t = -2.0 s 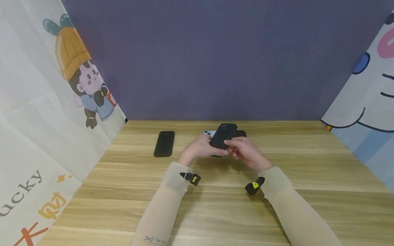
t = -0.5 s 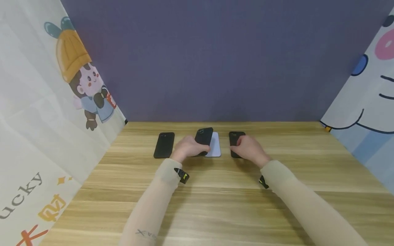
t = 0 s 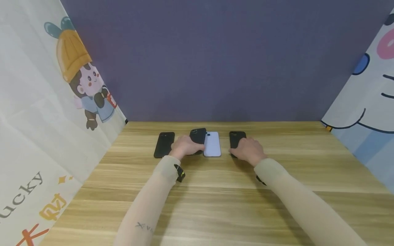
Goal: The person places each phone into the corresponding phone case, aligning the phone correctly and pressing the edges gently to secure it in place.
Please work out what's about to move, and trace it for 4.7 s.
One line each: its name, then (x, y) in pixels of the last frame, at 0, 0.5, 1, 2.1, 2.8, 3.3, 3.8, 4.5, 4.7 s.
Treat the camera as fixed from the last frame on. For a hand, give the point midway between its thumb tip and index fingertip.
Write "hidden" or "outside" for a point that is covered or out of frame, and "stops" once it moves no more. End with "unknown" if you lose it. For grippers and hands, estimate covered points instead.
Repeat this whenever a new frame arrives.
dark phone in black case: (197, 141) (191, 142) (187, 143) stops
left hand: (200, 148) (196, 150) (191, 148) (192, 149) (200, 144) (210, 144) (216, 146) stops

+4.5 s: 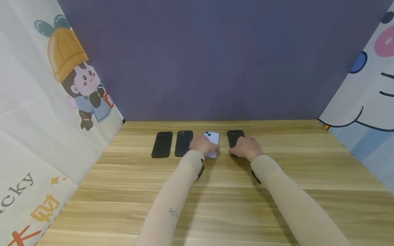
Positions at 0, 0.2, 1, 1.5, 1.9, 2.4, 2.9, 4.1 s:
black phone case: (236, 143) (236, 143) (236, 143) (236, 143) (234, 145) (229, 137) (223, 140) (220, 141)
left hand: (213, 147) (213, 147) (205, 152) (208, 146) (209, 146) (209, 145) (211, 145) (215, 146)
right hand: (237, 151) (237, 151) (235, 157) (237, 156) (236, 154) (230, 148) (224, 150) (221, 151)

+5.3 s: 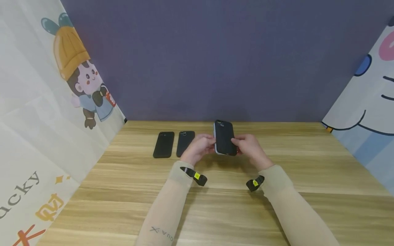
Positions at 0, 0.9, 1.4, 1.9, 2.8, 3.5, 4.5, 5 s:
lavender phone: (223, 139) (224, 139) (223, 139) (226, 143) (227, 146) (227, 147) (229, 154) (229, 151)
black phone case: (225, 137) (225, 139) (223, 139) (226, 143) (227, 146) (227, 147) (228, 154) (229, 151)
left hand: (220, 141) (220, 139) (219, 139) (221, 142) (222, 144) (221, 144) (225, 148) (227, 145)
right hand: (234, 139) (233, 141) (233, 140) (238, 136) (242, 135) (241, 135) (237, 135) (239, 133)

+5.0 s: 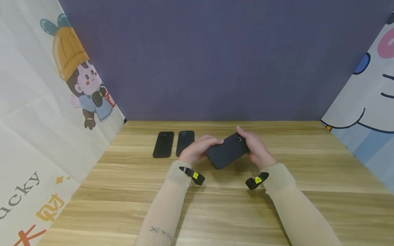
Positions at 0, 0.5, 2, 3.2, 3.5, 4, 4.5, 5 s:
lavender phone: (228, 150) (230, 149) (228, 141) (229, 139) (228, 138) (229, 138) stops
black phone case: (228, 150) (230, 149) (228, 141) (229, 139) (228, 138) (229, 138) stops
left hand: (227, 145) (226, 144) (217, 135) (215, 132) (213, 131) (214, 131) (212, 130) (212, 135)
right hand: (238, 132) (242, 131) (244, 129) (247, 128) (247, 128) (248, 128) stops

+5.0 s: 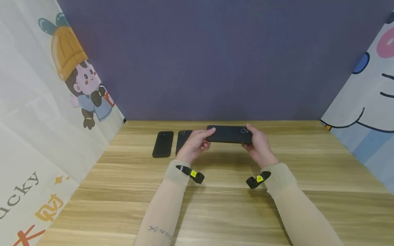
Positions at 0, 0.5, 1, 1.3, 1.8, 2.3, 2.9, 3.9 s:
left hand: (212, 135) (211, 129) (208, 127) (207, 128) (211, 129) (215, 133) (220, 138) (212, 128)
right hand: (249, 126) (245, 126) (244, 127) (239, 129) (234, 132) (235, 132) (234, 133) (231, 134)

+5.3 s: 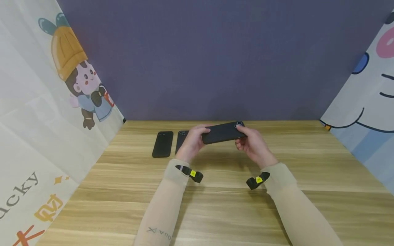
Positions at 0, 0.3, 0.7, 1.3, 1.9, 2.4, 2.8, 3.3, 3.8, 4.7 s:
lavender phone: (223, 133) (223, 137) (224, 142) (225, 149) (221, 144) (217, 144) (218, 144) (221, 139) (219, 140) (216, 142)
black phone case: (223, 133) (223, 137) (224, 142) (225, 149) (221, 144) (217, 144) (218, 144) (221, 139) (219, 140) (216, 142)
left hand: (214, 129) (221, 134) (227, 144) (226, 149) (217, 143) (213, 144) (212, 145) (213, 138) (213, 140) (212, 144)
right hand: (238, 127) (236, 130) (233, 134) (234, 136) (229, 144) (225, 148) (227, 147) (229, 142) (227, 141) (223, 143)

